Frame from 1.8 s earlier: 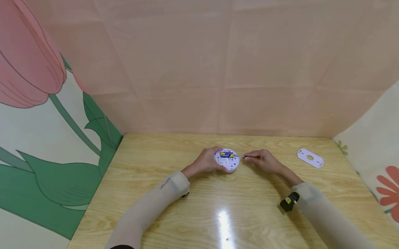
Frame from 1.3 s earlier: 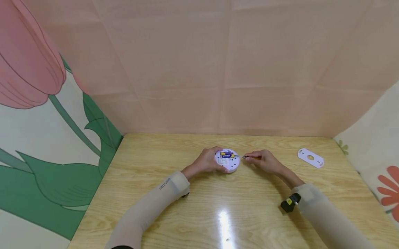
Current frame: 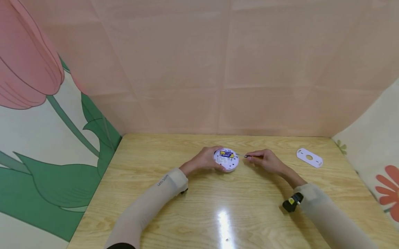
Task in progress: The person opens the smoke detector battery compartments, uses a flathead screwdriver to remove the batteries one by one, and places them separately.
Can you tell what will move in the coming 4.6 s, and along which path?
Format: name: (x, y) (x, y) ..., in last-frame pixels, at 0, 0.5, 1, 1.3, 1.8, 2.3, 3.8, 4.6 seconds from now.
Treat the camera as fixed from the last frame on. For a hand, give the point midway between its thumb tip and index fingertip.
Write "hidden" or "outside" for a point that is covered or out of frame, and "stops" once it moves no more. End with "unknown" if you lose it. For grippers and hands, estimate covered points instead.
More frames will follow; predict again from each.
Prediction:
blue and yellow battery: (227, 152) (228, 152) (229, 153) (230, 154) (231, 156) (232, 157) (229, 162) (228, 162)

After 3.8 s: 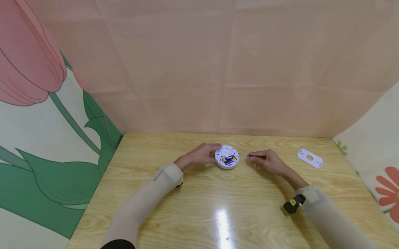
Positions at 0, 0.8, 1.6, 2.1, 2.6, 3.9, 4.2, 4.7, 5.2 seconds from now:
yellow-handled flathead screwdriver: (253, 156) (256, 154) (257, 153) (254, 154) (250, 156) (240, 157) (242, 155) (248, 157) (252, 158)

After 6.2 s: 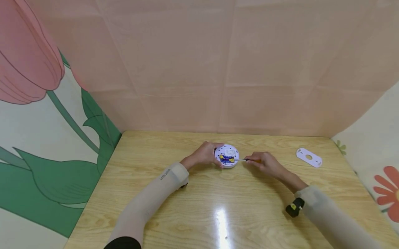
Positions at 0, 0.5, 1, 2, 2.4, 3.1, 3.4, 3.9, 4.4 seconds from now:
yellow-handled flathead screwdriver: (251, 160) (250, 161) (250, 160) (251, 158) (256, 157) (268, 157) (274, 159) (284, 161) hidden
right hand: (254, 161) (253, 162) (253, 162) (254, 160) (258, 158) (271, 159) (277, 161) (287, 163) unknown

